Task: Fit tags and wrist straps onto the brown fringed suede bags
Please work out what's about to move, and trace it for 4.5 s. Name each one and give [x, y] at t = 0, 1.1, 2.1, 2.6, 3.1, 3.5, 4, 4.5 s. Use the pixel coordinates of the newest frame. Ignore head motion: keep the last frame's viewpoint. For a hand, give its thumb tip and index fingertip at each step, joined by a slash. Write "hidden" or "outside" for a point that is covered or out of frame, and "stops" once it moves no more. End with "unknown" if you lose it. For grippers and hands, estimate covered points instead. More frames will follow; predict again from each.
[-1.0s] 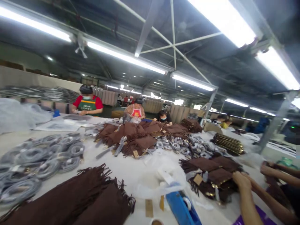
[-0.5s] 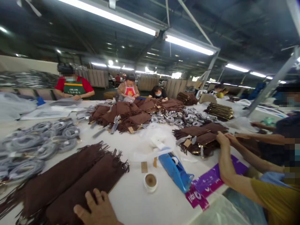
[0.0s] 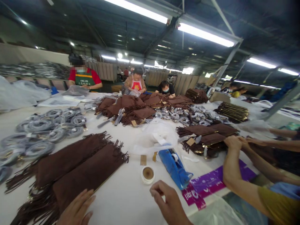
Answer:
clear plastic strip: hidden hidden [163, 164] [163, 164] [162, 158] [151, 166] [113, 215] outside
right hand: [154, 192]/[153, 198] [175, 160]/[178, 151] [177, 158]/[180, 151] [176, 159]/[180, 151] [173, 162]/[177, 152] [169, 162]/[173, 149] [121, 202]/[124, 205] outside

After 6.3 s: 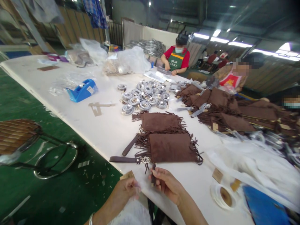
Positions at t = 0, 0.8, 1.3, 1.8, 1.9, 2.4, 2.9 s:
clear plastic strip: [140, 191] [151, 187] [145, 188] [144, 190] [143, 190] [144, 187] [145, 180]
left hand: [142, 188]/[138, 191] [151, 182]/[147, 186] [147, 185]/[144, 189] stops

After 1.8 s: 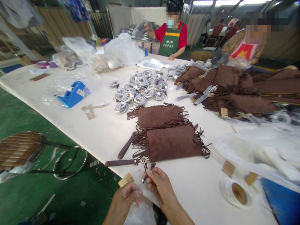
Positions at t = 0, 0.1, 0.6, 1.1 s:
clear plastic strip: [140, 196] [140, 196] [140, 192] [142, 184]

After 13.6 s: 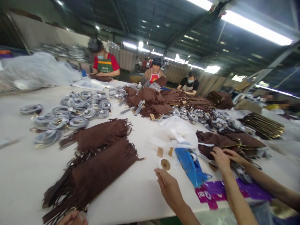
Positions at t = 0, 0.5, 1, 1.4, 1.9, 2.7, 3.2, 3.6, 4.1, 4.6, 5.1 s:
brown fringed suede bag: [101, 173] [106, 171] [101, 182] [102, 178] stops
dark brown wrist strap: hidden hidden outside outside outside outside outside outside outside [91, 220] [91, 219]
right hand: [159, 174]/[156, 169] [145, 165]/[145, 169] [102, 221]/[93, 218] [90, 222]/outside outside outside outside outside [94, 218]/[94, 224] [98, 218]/[95, 218] [97, 219]/[96, 220]

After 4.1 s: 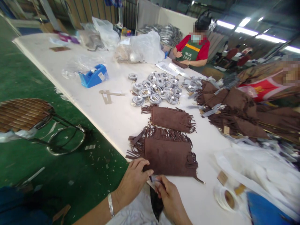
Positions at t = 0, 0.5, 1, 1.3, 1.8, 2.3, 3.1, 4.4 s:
dark brown wrist strap: [154, 183] [155, 182] [155, 181] [157, 182] [157, 180] [157, 179] [155, 178] [145, 192]
left hand: [147, 176]/[154, 172] [149, 175]/[159, 175] [149, 176]/[154, 178] [151, 177]/[154, 178] [151, 177]/[154, 178] [149, 179]/[153, 178] [147, 177]/[153, 178] [145, 185]/[143, 185]
right hand: [158, 183]/[155, 186] [159, 185]/[156, 182] [157, 184]/[155, 183] [156, 186]/[159, 181] [156, 185]/[155, 186] [156, 186]/[155, 188] [164, 185]/[158, 179] [151, 190]/[148, 188]

